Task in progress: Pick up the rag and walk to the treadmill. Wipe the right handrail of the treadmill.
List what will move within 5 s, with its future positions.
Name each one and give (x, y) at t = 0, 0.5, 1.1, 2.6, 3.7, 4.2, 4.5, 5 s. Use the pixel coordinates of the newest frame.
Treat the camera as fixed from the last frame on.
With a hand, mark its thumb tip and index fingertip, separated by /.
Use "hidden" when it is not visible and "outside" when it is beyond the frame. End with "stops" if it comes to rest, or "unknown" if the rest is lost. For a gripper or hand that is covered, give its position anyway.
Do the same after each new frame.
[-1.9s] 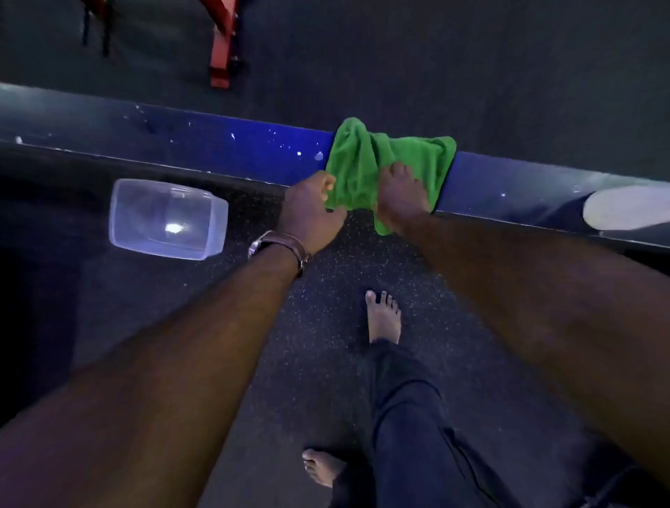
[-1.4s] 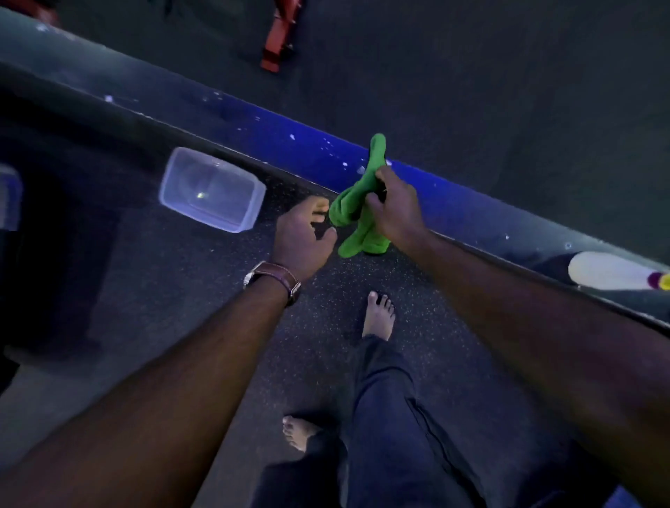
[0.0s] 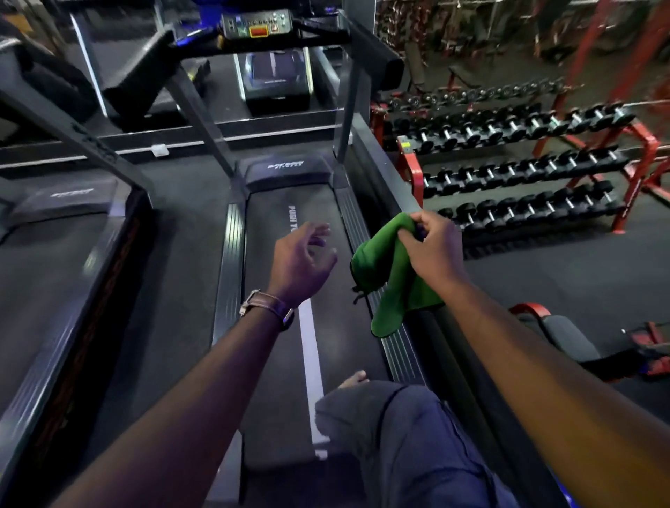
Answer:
green cleaning rag: (390, 272) (357, 52) (349, 28) (386, 58) (387, 64) (392, 64) (386, 60) (377, 54)
left hand: (333, 240)/(329, 219) (313, 36)/(314, 24) (334, 21)/(342, 10) (369, 46)/(380, 41) stops
right hand: (399, 222)/(399, 213) (366, 32)/(371, 27) (367, 7)/(373, 7) (390, 43)/(395, 57) (386, 38)/(398, 54) (372, 74)/(378, 68) unknown

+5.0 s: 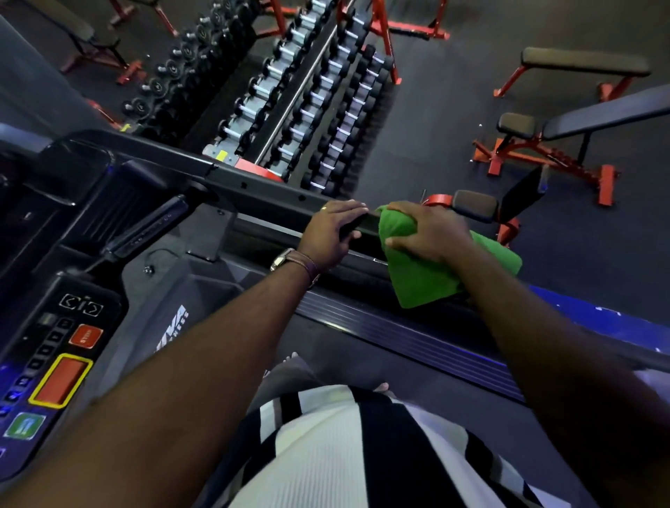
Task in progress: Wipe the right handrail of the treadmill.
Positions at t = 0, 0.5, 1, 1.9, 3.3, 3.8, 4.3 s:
green cleaning rag: (434, 264) (424, 254) (428, 234) (378, 248) (340, 230) (346, 229) (351, 231)
left hand: (355, 235)/(363, 211) (354, 234)/(349, 198) (309, 221)/(279, 192) (292, 217)/(280, 192) (275, 211)/(266, 179) stops
right hand: (380, 236)/(387, 206) (372, 206)/(378, 203) (373, 239)/(382, 208) (324, 237)/(344, 212) (301, 183)/(312, 210) (309, 227)/(304, 193) (337, 232)/(341, 221)

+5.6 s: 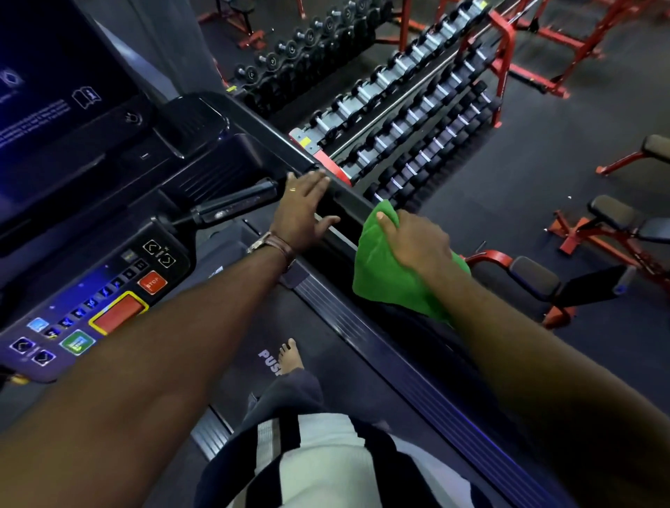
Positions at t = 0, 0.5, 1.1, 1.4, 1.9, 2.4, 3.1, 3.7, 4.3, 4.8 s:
green cleaning rag: (398, 267) (374, 224) (355, 216) (340, 210) (342, 217) (349, 225) (326, 213) (303, 189) (294, 183) (282, 171)
left hand: (330, 217)/(320, 179) (278, 212)/(269, 186) (271, 198)/(272, 184) (272, 200)/(271, 184) (273, 199)/(271, 182) (275, 199)/(272, 181) (273, 196)/(271, 180) (265, 181)/(261, 179) (250, 168)/(245, 170) (223, 172)/(209, 145)
right hand: (375, 221)/(392, 211) (332, 217)/(335, 180) (324, 200)/(320, 168) (306, 180)/(303, 156) (325, 156)/(331, 178) (316, 230)/(313, 208) (298, 173)/(308, 146) (273, 145)/(278, 125) (265, 140)/(277, 122) (245, 133)/(260, 115)

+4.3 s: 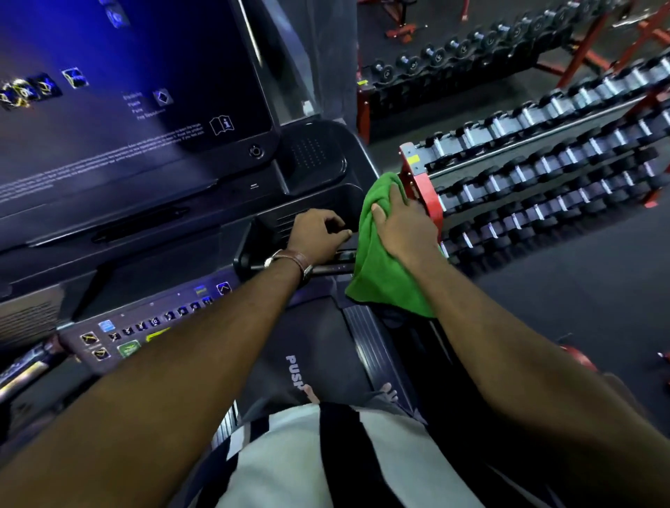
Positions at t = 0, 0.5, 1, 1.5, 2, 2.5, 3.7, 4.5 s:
green cleaning rag: (387, 258) (380, 238) (366, 218) (353, 183) (336, 181) (337, 187) (349, 260) (341, 269)
left hand: (348, 231)/(342, 229) (320, 222)/(317, 188) (311, 213)/(317, 183) (305, 206)/(315, 184) (290, 218)/(292, 215) (289, 238)/(287, 225) (271, 257)/(268, 268) (265, 280)/(261, 271)
right hand: (375, 205)/(396, 185) (358, 189)/(382, 170) (355, 161)/(374, 161) (334, 137)/(346, 123) (286, 167)/(281, 145) (299, 172)/(296, 160) (325, 273)/(310, 253) (318, 280)/(305, 251)

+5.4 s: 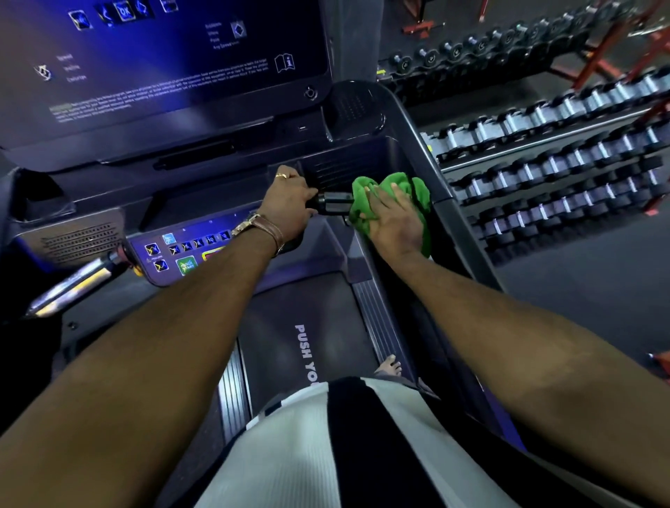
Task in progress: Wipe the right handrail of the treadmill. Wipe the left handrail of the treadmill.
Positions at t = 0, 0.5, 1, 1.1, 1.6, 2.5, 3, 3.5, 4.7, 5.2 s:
green cleaning rag: (392, 209) (373, 209) (392, 209) (383, 207) (380, 204) (391, 201) (393, 198) (391, 201) (152, 250) (115, 258)
left hand: (317, 211)/(309, 195) (305, 216)/(305, 213) (310, 218)/(307, 196) (311, 218)/(307, 198) (315, 215)/(308, 200) (300, 220)/(292, 190) (311, 219)/(300, 196) (311, 214)/(301, 194) (111, 314)/(97, 281) (55, 356)/(27, 328)
right hand: (371, 215)/(370, 190) (337, 215)/(334, 191) (357, 204)/(364, 183) (351, 216)/(351, 189) (359, 214)/(348, 186) (369, 209)/(367, 185) (389, 217)/(370, 188) (358, 201)/(361, 182) (119, 269)/(100, 252) (73, 298)/(33, 291)

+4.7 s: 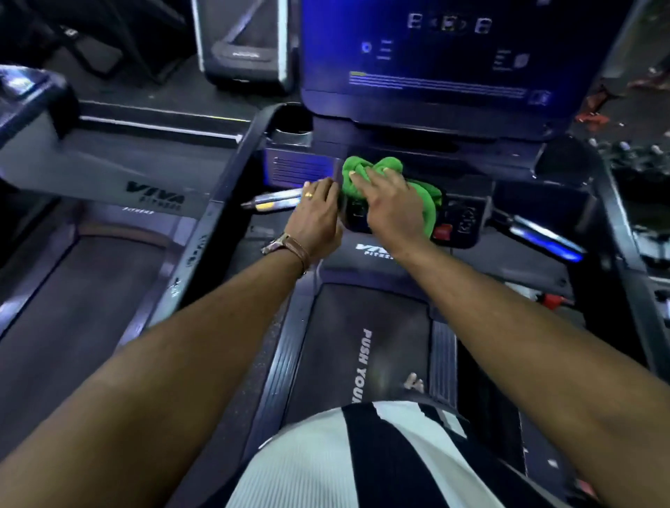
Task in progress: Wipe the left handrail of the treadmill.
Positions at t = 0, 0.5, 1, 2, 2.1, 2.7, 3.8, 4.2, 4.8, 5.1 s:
green cleaning rag: (389, 194) (329, 191) (324, 193) (314, 199) (298, 200) (275, 207) (269, 170) (277, 162) (289, 167) (297, 161)
left hand: (329, 226)/(330, 199) (262, 239)/(255, 211) (250, 225)/(246, 208) (235, 209)/(218, 189) (233, 208)/(209, 184) (228, 208)/(222, 187) (240, 156)/(237, 161) (238, 151)/(235, 153) stops
right hand: (365, 195)/(351, 179) (289, 205)/(269, 188) (290, 207)/(271, 201) (271, 191)/(258, 188) (258, 179)/(244, 169) (249, 179)/(254, 175) (262, 157)/(248, 145) (267, 120)/(270, 108) (286, 129)/(290, 132) (291, 120)/(291, 125)

